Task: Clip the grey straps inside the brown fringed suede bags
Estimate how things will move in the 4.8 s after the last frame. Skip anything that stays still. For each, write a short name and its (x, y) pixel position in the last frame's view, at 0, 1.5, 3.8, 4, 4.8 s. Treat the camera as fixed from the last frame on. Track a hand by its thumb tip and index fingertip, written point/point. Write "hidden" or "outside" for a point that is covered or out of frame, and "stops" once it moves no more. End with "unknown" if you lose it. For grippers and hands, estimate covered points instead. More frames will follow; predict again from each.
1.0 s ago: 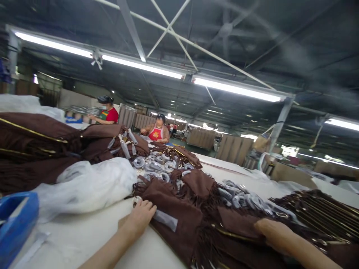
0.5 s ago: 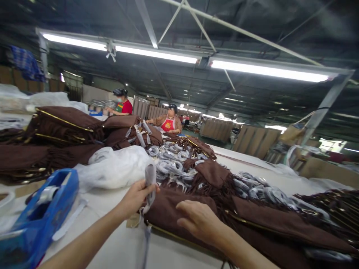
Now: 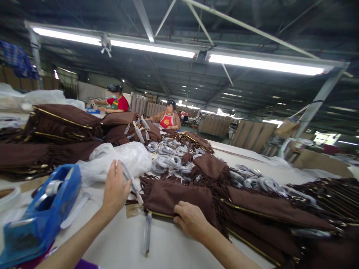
brown fringed suede bag: (178, 200) (169, 208) (214, 213) stops
brown fringed suede bag: (210, 166) (210, 166) (210, 166) (210, 166) (211, 185)
left hand: (132, 180)/(131, 167) (98, 206)/(106, 206) (175, 161)/(177, 165) (166, 165)/(169, 167) unknown
right hand: (177, 220)/(175, 217) (132, 220)/(128, 223) unknown

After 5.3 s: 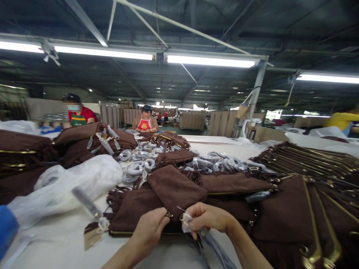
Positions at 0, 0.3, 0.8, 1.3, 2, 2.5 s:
brown fringed suede bag: (175, 191) (166, 202) (159, 219) (158, 224) (163, 220) (157, 217)
left hand: (167, 218)/(167, 226) (130, 194)/(130, 198) (97, 237)/(106, 232) (109, 200)/(113, 207) (143, 211)/(143, 218) (170, 235)/(183, 229)
right hand: (190, 231)/(188, 234) (206, 231)/(200, 236) (215, 244)/(220, 247) unknown

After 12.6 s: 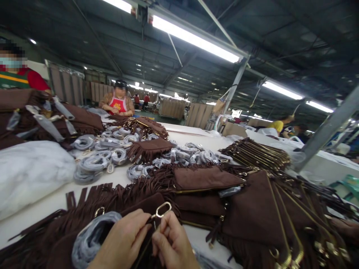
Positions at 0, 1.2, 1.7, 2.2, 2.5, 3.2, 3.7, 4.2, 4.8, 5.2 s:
brown fringed suede bag: (140, 228) hidden hidden (149, 226) (142, 224) (138, 226) (136, 246) outside outside outside
coiled grey strap: (95, 239) hidden hidden (101, 236) (102, 243) (100, 247) (106, 267) outside outside outside

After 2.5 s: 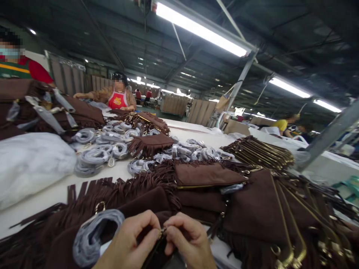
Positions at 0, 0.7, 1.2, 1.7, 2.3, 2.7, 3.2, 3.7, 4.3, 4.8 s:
brown fringed suede bag: (140, 218) (136, 220) (134, 240) outside (116, 266) outside (115, 262) (115, 240) (109, 236) (104, 237)
coiled grey strap: (98, 237) (96, 241) (102, 262) outside outside outside outside hidden hidden hidden
left hand: (159, 229)/(154, 243) (156, 234)/(152, 249) (123, 224)/(138, 218) (106, 248)/(110, 256) outside outside outside (94, 261)/(107, 258) (80, 266)/(96, 263) outside
right hand: (166, 229)/(163, 234) (162, 236)/(163, 253) (173, 220)/(165, 219) outside/(162, 228) outside outside outside (100, 263)/(109, 227) (113, 237)/(103, 226) outside/(105, 250)

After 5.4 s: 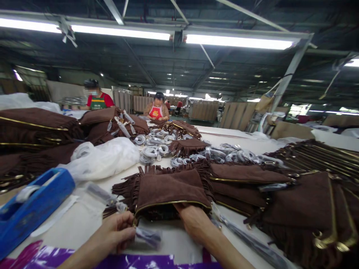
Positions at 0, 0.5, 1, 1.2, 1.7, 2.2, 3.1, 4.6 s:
brown fringed suede bag: (171, 193) (171, 194) (179, 194) (182, 193) (173, 196) (192, 216) (175, 215) hidden
left hand: (138, 231)/(133, 231) (144, 234)/(142, 222) (158, 218)/(157, 209) (164, 215)/(165, 210) (140, 193)/(137, 194) (173, 244)/(185, 220) (186, 232)/(191, 206) (137, 138)/(138, 138)
right hand: (187, 215)/(173, 207) (149, 241)/(153, 239) (163, 232)/(172, 219) (173, 223)/(172, 217) (215, 181)/(215, 185) (240, 219)/(238, 221) (236, 203)/(236, 207) unknown

